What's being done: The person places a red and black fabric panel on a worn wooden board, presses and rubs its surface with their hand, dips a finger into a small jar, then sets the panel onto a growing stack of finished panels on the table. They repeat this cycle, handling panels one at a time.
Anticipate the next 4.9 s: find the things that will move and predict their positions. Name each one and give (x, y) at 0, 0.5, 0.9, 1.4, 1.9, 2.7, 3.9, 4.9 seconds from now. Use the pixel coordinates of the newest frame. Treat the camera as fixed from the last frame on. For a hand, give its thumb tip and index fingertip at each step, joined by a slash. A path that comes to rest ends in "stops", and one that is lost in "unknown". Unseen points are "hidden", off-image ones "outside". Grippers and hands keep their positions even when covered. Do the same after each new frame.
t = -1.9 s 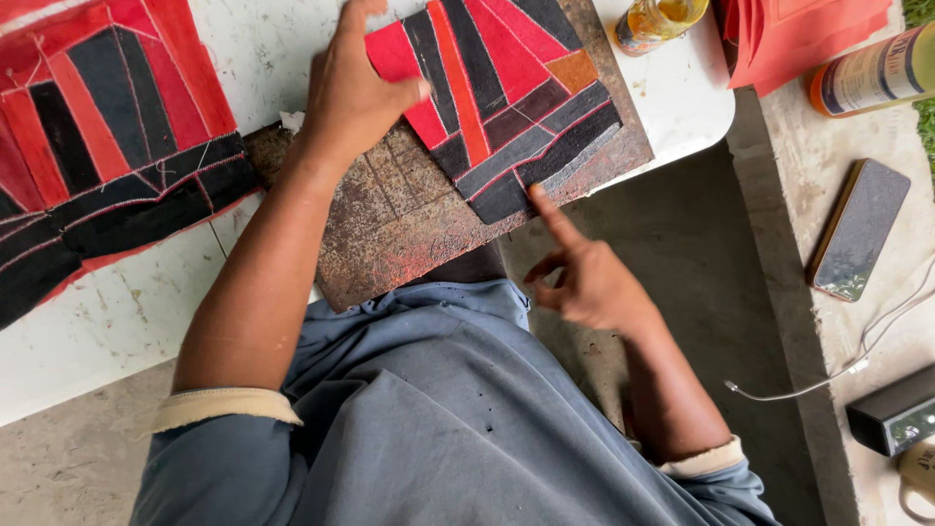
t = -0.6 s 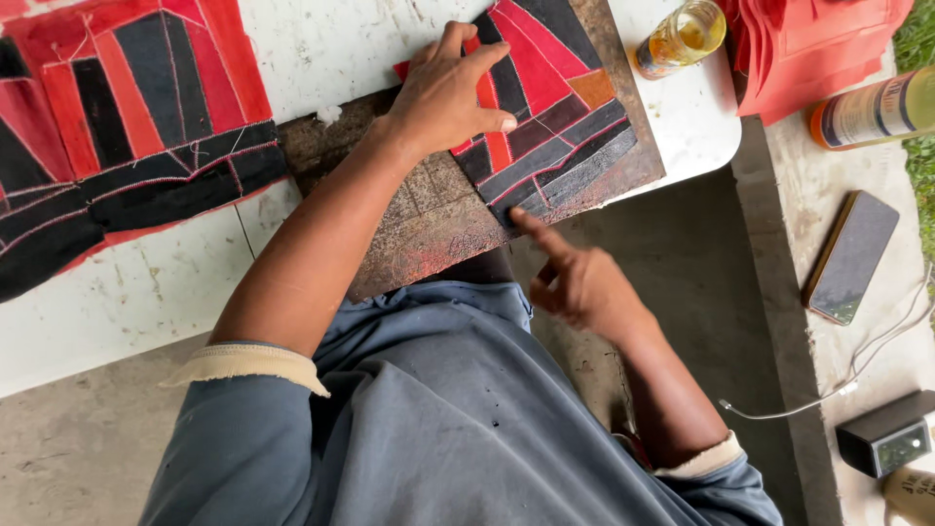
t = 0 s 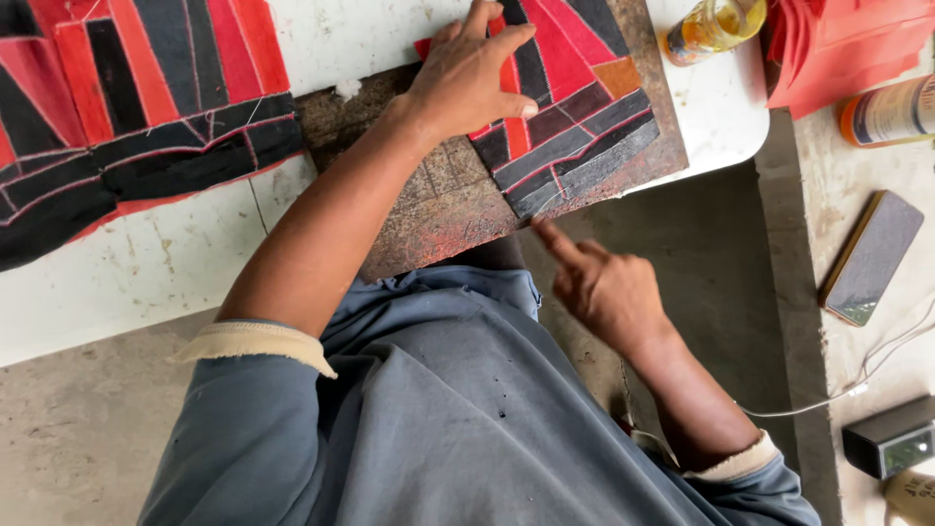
red and black patchwork panel with a brown patch: (544, 96) (525, 108) (522, 65) (537, 112) (536, 107) (544, 106) (544, 113) (553, 103)
left hand: (526, 118)/(524, 27) (541, 87)/(542, 2) (484, 21)/outside (488, 157)/(480, 111) (484, 168)/(483, 118) (493, 124)/(473, 37) (511, 122)/(503, 37) (536, 103)/(516, 16)
right hand: (567, 262)/(547, 205) (634, 205)/(633, 141) (726, 96)/(712, 28) (764, 127)/(752, 63) (615, 251)/(639, 153) (610, 243)/(616, 147) (716, 85)/(715, 62) (526, 290)/(516, 199)

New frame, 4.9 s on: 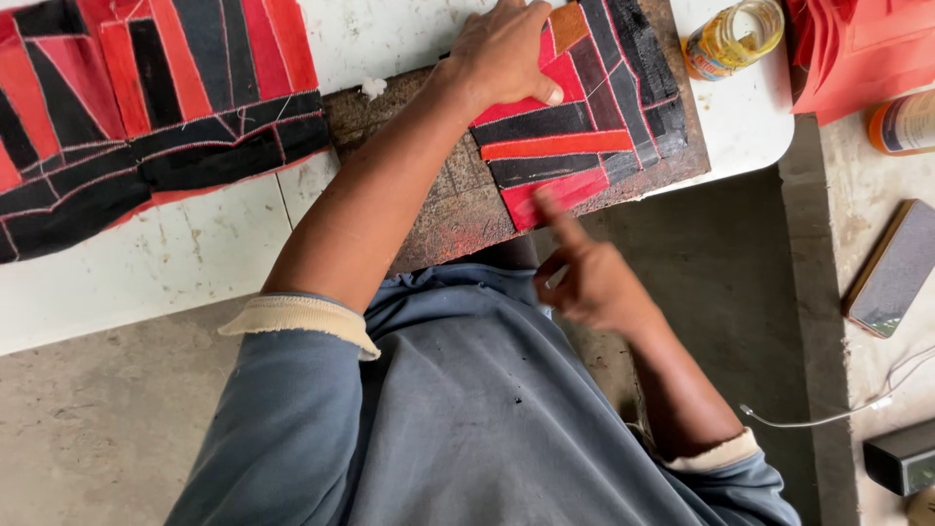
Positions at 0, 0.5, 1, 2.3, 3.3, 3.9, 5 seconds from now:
red and black patchwork panel with a brown patch: (573, 105) (571, 106) (563, 87) (553, 103) (568, 107) (572, 102) (559, 108)
left hand: (556, 105)/(538, 19) (552, 103)/(540, 12) outside (493, 138)/(489, 89) (521, 104)/outside (527, 103)/outside (521, 66)/outside
right hand: (541, 291)/(534, 199) (554, 290)/(543, 209) (663, 198)/(690, 153) (619, 266)/(634, 164) (573, 282)/(560, 193) (558, 273)/(544, 203) (637, 239)/(627, 164)

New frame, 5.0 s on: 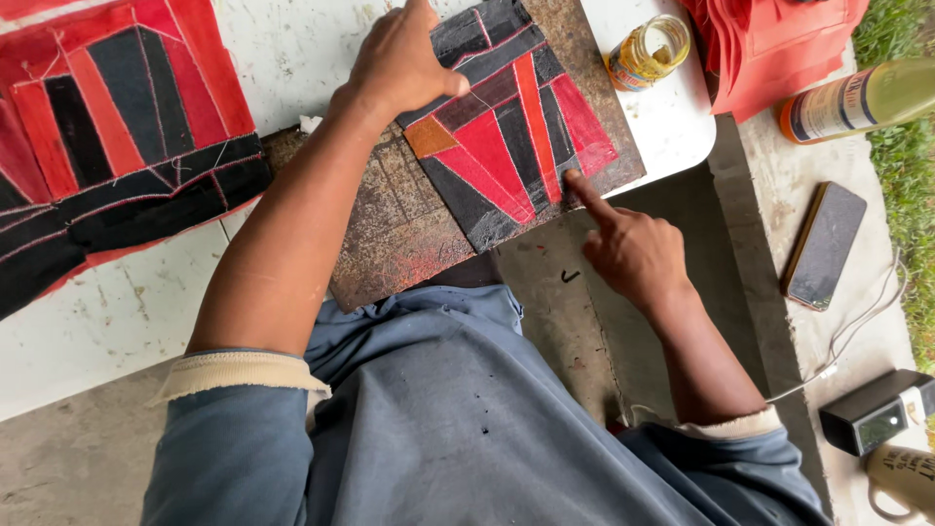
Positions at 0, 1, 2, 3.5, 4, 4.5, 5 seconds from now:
red and black patchwork panel with a brown patch: (504, 124) (477, 116) (497, 118) (505, 117) (502, 119) (501, 122) (528, 92)
left hand: (463, 88)/(430, 23) (419, 164)/(410, 129) (447, 170)/(417, 122) (489, 146)/(488, 138) (426, 119)/(371, 89) (426, 122)/(417, 90) (451, 111)/(412, 57)
right hand: (593, 241)/(574, 172) (673, 113)/(655, 58) (572, 261)/(563, 172) (527, 285)/(515, 186) (526, 280)/(503, 211) (573, 241)/(583, 161) (546, 238)/(558, 176)

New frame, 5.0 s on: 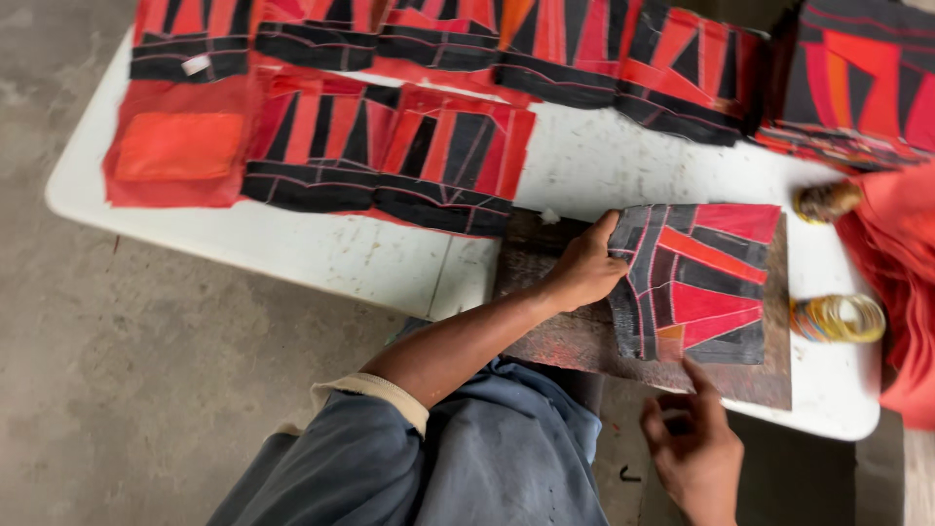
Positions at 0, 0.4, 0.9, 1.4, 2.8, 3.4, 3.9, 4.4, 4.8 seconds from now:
red and black patchwork panel with a brown patch: (692, 283) (533, 65) (104, 92) (297, 141) (339, 135) (304, 158) (324, 139) (432, 6) (443, 18)
red and black patchwork panel with zigzag stitching: (562, 47) (562, 47) (562, 47) (562, 47) (562, 47) outside (567, 38) (561, 34) (561, 34)
left hand: (620, 262)/(614, 212) (464, 122)/(445, 81) (130, 174)/(46, 161) (280, 217)/(232, 190) (310, 213)/(264, 178) (279, 239)/(240, 213) (304, 222)/(256, 189) (416, 57)/(377, 30) (432, 49)/(383, 50)
right hand: (647, 405)/(687, 360) (667, 388)/(725, 349) (646, 354)/(702, 323) (629, 354)/(683, 314) (572, 130)/(595, 56) (621, 16)/outside (569, 105)/(564, 63) (596, 185)/(644, 112) (655, 298)/(716, 253)

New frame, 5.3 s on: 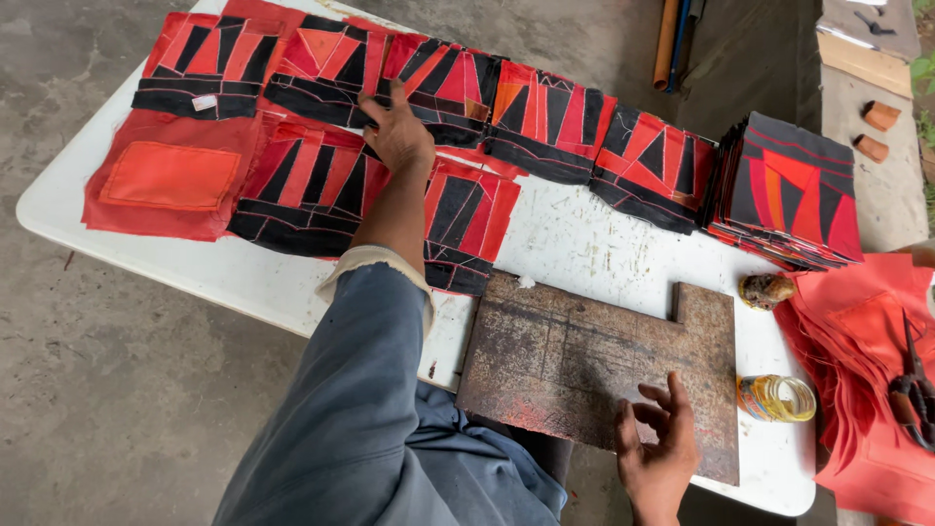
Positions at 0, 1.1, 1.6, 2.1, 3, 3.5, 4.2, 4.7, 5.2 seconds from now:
red and black patchwork panel with a brown patch: (441, 91) (560, 155) stops
red and black patchwork panel with an orange stripe: (798, 187) (780, 206) hidden hidden (627, 351) stops
left hand: (414, 127)/(399, 79) (732, 211)/(739, 195) unknown
right hand: (625, 407)/(677, 374) (752, 440)/(805, 415) (722, 440)/(737, 404) (761, 464)/(776, 420) (581, 523)/(625, 434) (626, 511)/(657, 429) (629, 504)/(647, 442) (755, 445)/(754, 390) (777, 509)/(789, 450)

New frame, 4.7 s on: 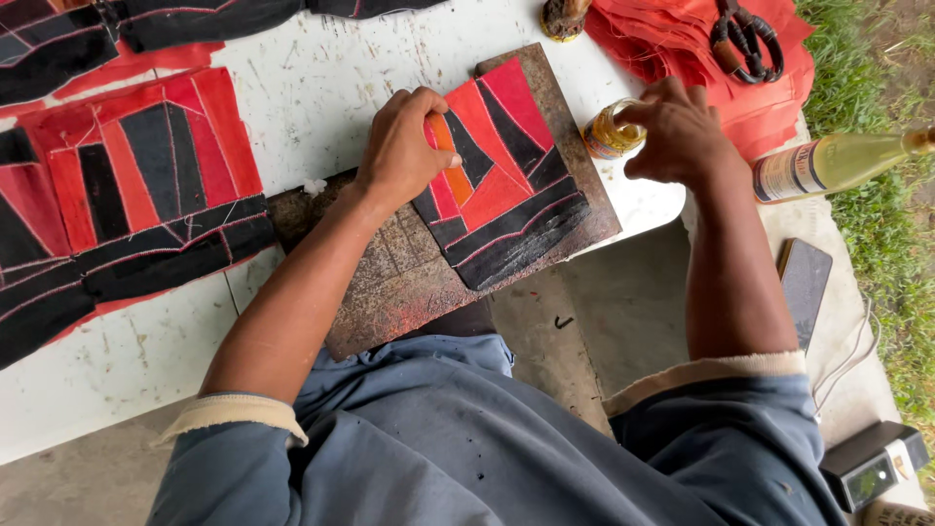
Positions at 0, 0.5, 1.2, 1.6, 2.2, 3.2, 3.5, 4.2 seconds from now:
red and black patchwork panel with an orange stripe: (497, 172) (494, 176) (498, 174) (499, 169) (491, 172) (487, 186) (482, 184) (486, 178)
left hand: (455, 160)/(440, 106) (463, 144)/(444, 86) (477, 155)/(463, 98) (481, 130)/(455, 79) (477, 114)/(462, 48) (425, 199)/(408, 186) (430, 210)/(422, 185) (428, 205)/(402, 172)
right hand: (636, 176)/(616, 125) (666, 229)/(656, 174) (510, 351)/(483, 268) (522, 338)/(499, 265) (582, 274)/(578, 203) (641, 175)/(612, 128) (657, 244)/(654, 176) (505, 348)/(485, 267)

